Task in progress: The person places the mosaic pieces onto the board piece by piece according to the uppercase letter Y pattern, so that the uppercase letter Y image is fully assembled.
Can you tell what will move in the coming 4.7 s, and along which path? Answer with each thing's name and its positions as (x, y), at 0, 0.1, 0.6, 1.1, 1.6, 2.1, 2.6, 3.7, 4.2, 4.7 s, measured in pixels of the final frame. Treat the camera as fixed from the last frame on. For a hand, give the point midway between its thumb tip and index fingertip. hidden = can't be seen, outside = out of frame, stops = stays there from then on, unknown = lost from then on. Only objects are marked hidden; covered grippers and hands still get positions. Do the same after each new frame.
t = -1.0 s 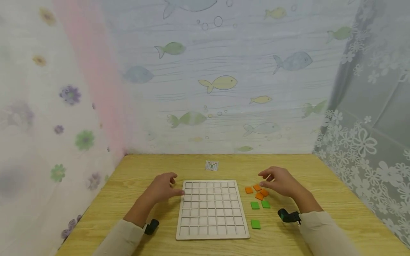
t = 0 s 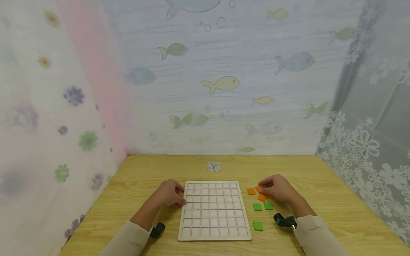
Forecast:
orange square mosaic tile: (259, 188) (259, 189) (259, 187) (258, 186) (256, 181) (243, 182) (233, 186) (227, 191) stops
right hand: (257, 188) (257, 188) (258, 187) (257, 184) (255, 180) (243, 180) (232, 183) (227, 189) stops

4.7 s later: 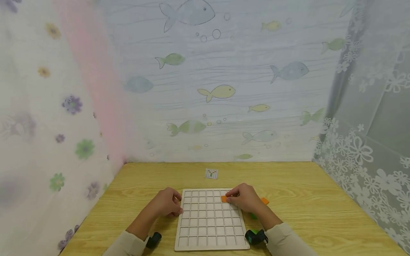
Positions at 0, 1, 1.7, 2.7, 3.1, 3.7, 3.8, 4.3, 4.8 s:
orange square mosaic tile: (249, 198) (249, 198) (249, 198) (248, 198) (248, 197) (247, 196) (247, 196) (244, 192) (237, 189)
right hand: (224, 198) (234, 193) (244, 192) (245, 197) (245, 197) (245, 195) (244, 194) (242, 190) (237, 187)

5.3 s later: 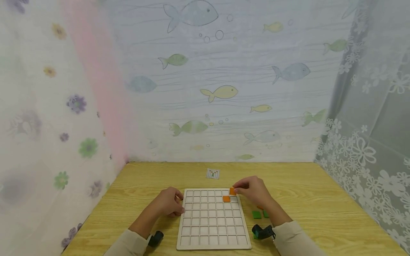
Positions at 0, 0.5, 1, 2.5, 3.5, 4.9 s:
orange square mosaic tile: (233, 191) (227, 194) (222, 199) (219, 203) stops
right hand: (231, 189) (225, 192) (222, 197) (217, 199) (218, 199) (217, 204)

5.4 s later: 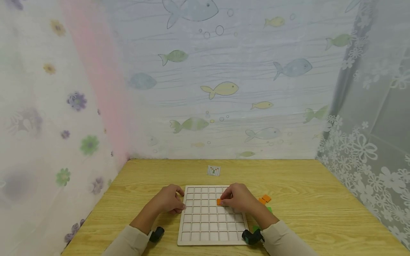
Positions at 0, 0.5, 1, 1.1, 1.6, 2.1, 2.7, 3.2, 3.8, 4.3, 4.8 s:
orange square mosaic tile: (267, 198) (267, 198) (267, 198) (267, 198) (267, 198) (267, 198) (267, 198) (265, 198) (266, 197) (266, 196) (257, 190)
right hand: (218, 202) (218, 201) (226, 197) (229, 195) (242, 189) (255, 190) (262, 195) (262, 197) (264, 198) (265, 196) (255, 189)

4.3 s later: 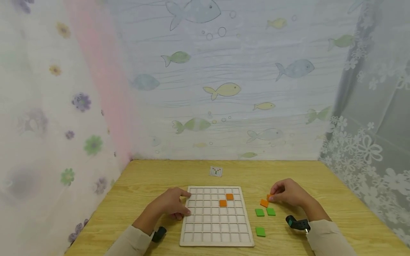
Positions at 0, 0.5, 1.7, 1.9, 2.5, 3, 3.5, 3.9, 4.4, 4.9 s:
orange square mosaic tile: (269, 197) (260, 191) (233, 182) (229, 183) (220, 190) (213, 195) (209, 198) (207, 201) stops
right hand: (268, 197) (258, 190) (230, 181) (226, 182) (218, 189) (212, 193) (208, 196) (205, 197) stops

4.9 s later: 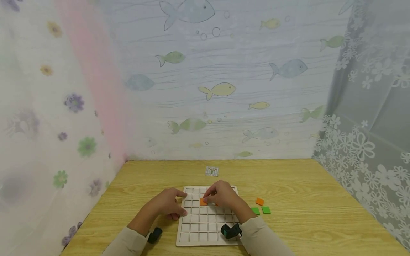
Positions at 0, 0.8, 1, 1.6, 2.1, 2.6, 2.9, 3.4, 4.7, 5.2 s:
right hand: (201, 199) (201, 201) (201, 201) (201, 200) (203, 197) (215, 193) (222, 192) (239, 185) (255, 198) (256, 201)

